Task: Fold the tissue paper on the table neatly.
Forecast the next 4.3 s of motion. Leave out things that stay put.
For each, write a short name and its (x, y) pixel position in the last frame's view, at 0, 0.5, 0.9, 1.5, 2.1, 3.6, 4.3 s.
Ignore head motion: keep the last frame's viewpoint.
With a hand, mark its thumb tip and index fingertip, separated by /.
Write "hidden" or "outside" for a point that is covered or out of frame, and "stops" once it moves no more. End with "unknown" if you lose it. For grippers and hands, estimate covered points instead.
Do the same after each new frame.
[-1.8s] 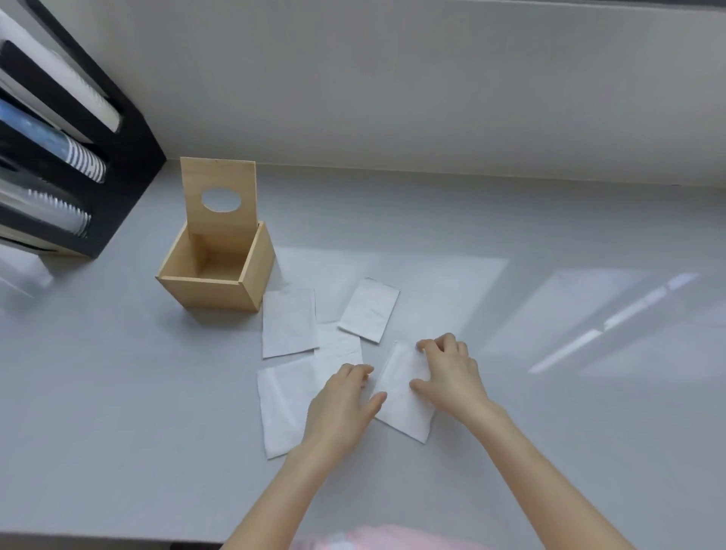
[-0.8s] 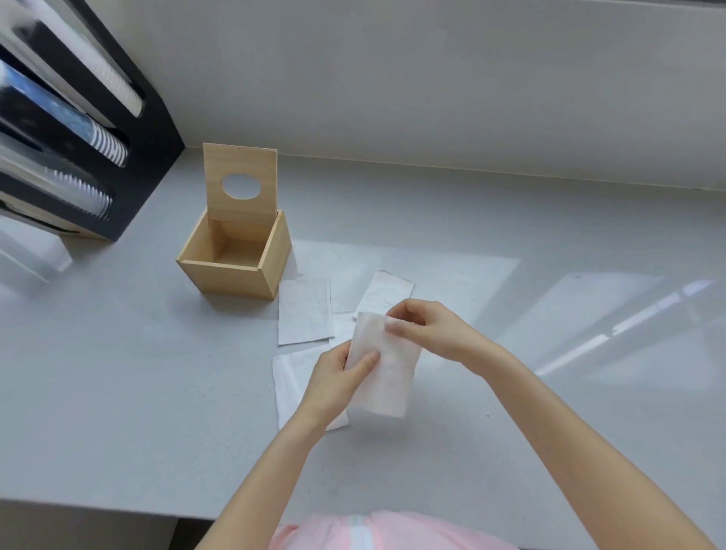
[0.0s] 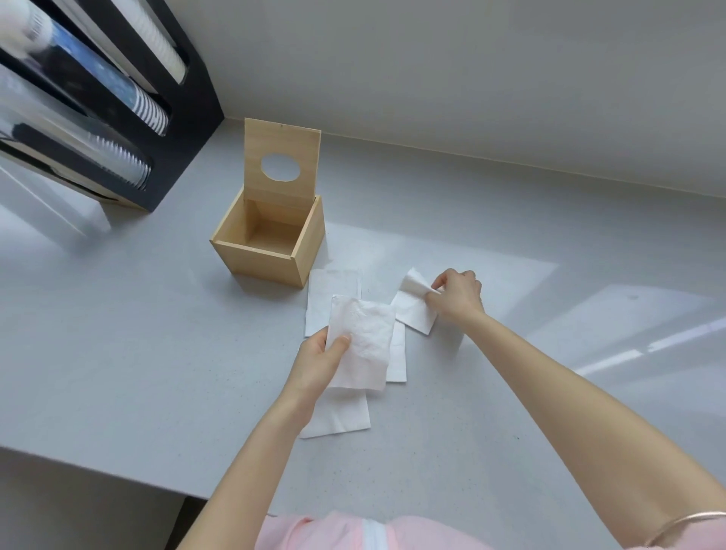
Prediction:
white folded tissue: (361, 342) (354, 344) (329, 326) hidden hidden hidden hidden
white folded tissue: (416, 302) (415, 293) (373, 336) (359, 358) (318, 357) hidden hidden
white folded tissue: (396, 354) (396, 354) hidden hidden (381, 351) (279, 354) (253, 343)
white folded tissue: (338, 409) (338, 409) (338, 409) (338, 409) (338, 409) (338, 409) (315, 391)
left hand: (346, 332)/(359, 331) (337, 336)/(358, 331) (356, 338)/(374, 331) (345, 345)/(366, 342) (307, 345)/(324, 341) (280, 334)/(307, 338) (255, 333)/(273, 324)
right hand: (434, 294)/(435, 286) (421, 295)/(429, 262) (376, 337)/(375, 291) (372, 338)/(374, 329) (394, 336)/(396, 329) (289, 338)/(304, 302) (351, 375)/(360, 371)

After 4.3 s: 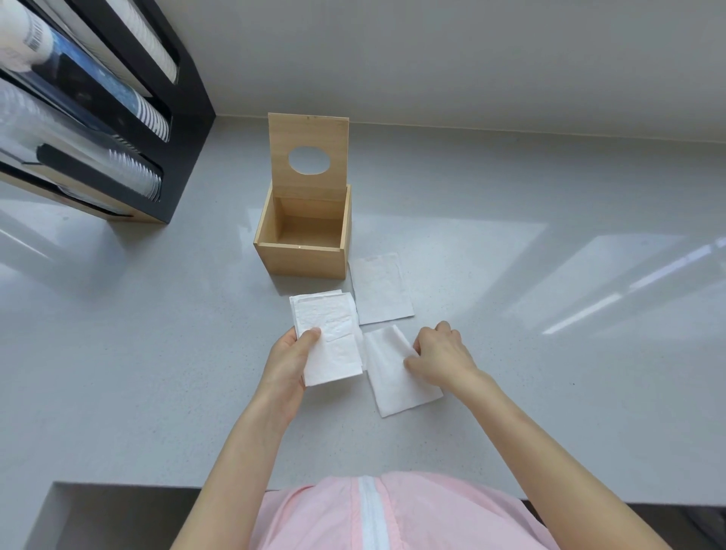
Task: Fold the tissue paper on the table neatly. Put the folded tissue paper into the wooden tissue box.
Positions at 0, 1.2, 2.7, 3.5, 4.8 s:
white folded tissue: (398, 372) (345, 332) (347, 361) hidden hidden
white folded tissue: (381, 288) (381, 288) (327, 290) (338, 331) (317, 250)
left hand: (320, 328)/(332, 317) (320, 315)/(350, 311) (327, 319)/(345, 315) (333, 327)/(338, 315) (275, 241)/(274, 238)
right hand: (413, 353)/(418, 349) (355, 321)/(357, 314) (343, 302)/(340, 298) (355, 330)/(355, 334) (352, 243)/(351, 241)

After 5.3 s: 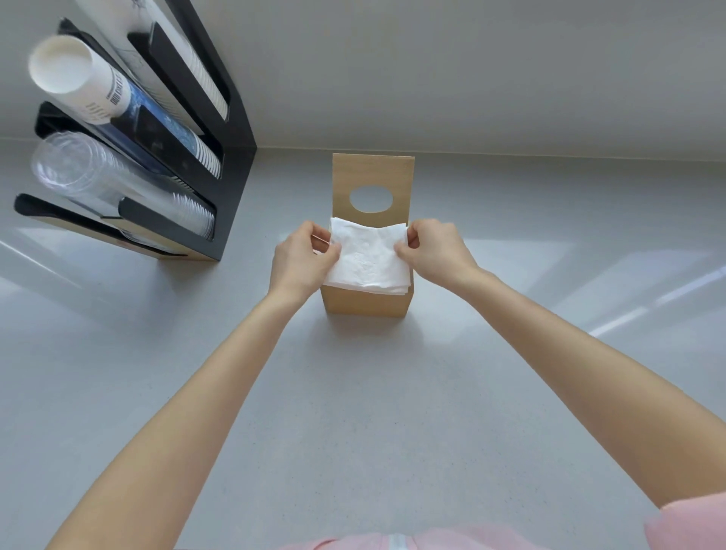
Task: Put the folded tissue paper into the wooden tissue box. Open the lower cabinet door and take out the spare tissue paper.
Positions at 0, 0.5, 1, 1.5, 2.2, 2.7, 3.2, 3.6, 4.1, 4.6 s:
white folded tissue: (368, 259) (364, 268) (367, 273) (368, 267) (369, 274) (369, 274) (369, 274) (369, 274) hidden hidden
left hand: (335, 237)/(330, 238) (333, 249)/(333, 245) (343, 256)/(339, 250) (371, 273)/(337, 305) (353, 306)/(353, 278) (345, 372)/(333, 327) (363, 478)/(340, 422) outside/(333, 542) outside outside
right hand: (406, 242)/(411, 253) (403, 251)/(395, 261) (391, 247)/(390, 245) (397, 299)/(400, 299) (399, 309)/(399, 265) (396, 380)/(405, 324) (418, 481)/(419, 412) outside/(436, 508) outside outside

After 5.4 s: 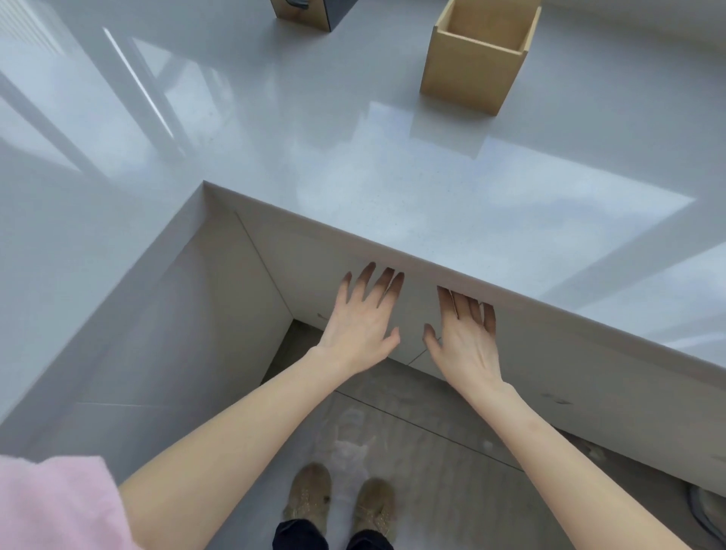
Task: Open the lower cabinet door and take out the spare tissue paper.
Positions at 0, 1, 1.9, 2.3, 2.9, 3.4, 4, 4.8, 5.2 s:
white cabinet door: (323, 278) (309, 310) (262, 329) (242, 323) (237, 318) (195, 329) stops
left hand: (389, 334)/(387, 285) (342, 380)/(356, 352) (210, 422)/(217, 373) (150, 420)/(171, 381) (175, 453)/(160, 395) (255, 415)/(231, 355) (331, 356)/(316, 308) (354, 301)/(350, 270) (364, 272)/(353, 278)
right hand: (433, 334)/(443, 290) (395, 401)/(383, 369) (185, 510)/(206, 444) (104, 516)/(146, 444) (193, 486)/(225, 434) (300, 439)/(317, 388) (360, 362)/(369, 320) (376, 303)/(390, 274) (386, 271)/(397, 277)

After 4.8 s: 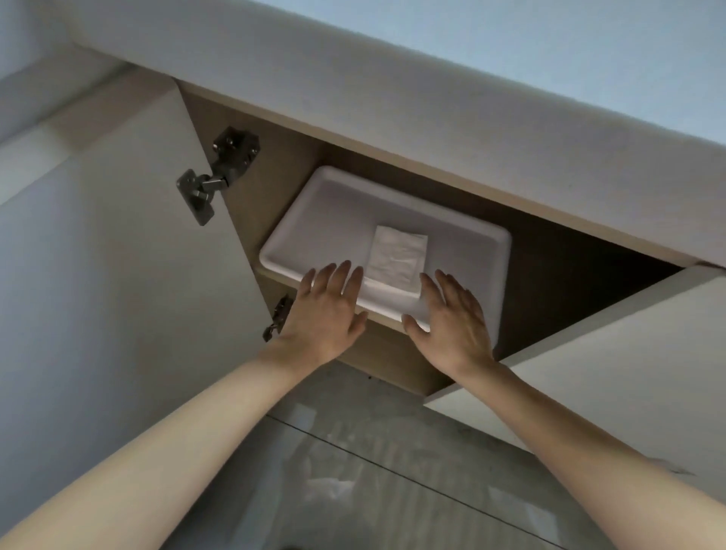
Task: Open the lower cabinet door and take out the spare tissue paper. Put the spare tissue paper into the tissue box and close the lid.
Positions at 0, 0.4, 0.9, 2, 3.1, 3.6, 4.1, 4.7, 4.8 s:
stack of spare white tissues: (396, 261) (398, 260) (400, 260) outside hidden hidden hidden outside outside
left hand: (366, 306)/(360, 257) (377, 265)/(359, 276) (386, 267)/(364, 267) (355, 488)/(348, 419) unknown
right hand: (401, 311)/(421, 267) (411, 264)/(424, 275) (397, 276)/(410, 278) outside/(494, 539) unknown

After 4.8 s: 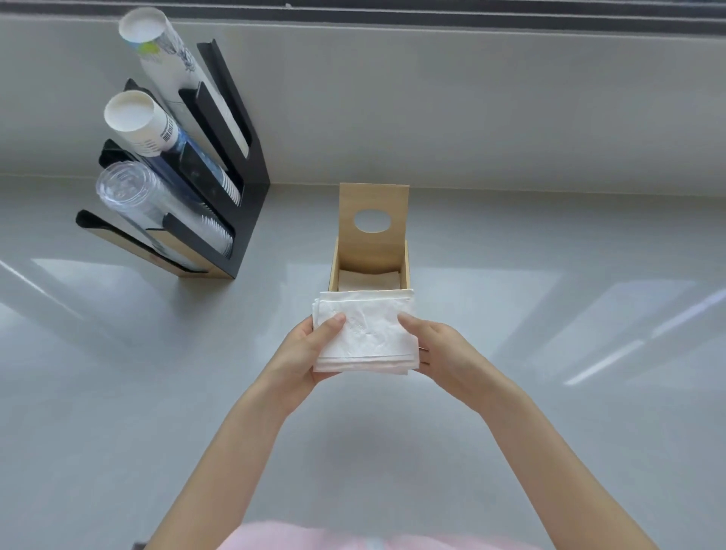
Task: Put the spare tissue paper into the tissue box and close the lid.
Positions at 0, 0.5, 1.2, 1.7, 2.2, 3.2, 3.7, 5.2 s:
stack of spare white tissues: (365, 332) (368, 286) (373, 265) (371, 273) (371, 281) (375, 287) (372, 286) hidden
wooden tissue box lid with oval hole: (372, 221) (372, 221) (372, 221) (372, 221) (372, 221) (372, 221) (372, 221) (370, 284)
left hand: (346, 314)/(360, 310) (337, 277)/(349, 273) (343, 251)/(337, 255) (345, 258)/(344, 257) (346, 275)/(349, 274) (360, 282)/(351, 299) (346, 213)/(334, 175) (346, 319)/(353, 312)
right hand: (393, 318)/(377, 331) (396, 275)/(395, 278) (406, 257)/(406, 259) (405, 270)/(399, 263) (399, 275)/(391, 280) (380, 319)/(389, 302) (402, 209)/(414, 175) (407, 319)/(396, 309)

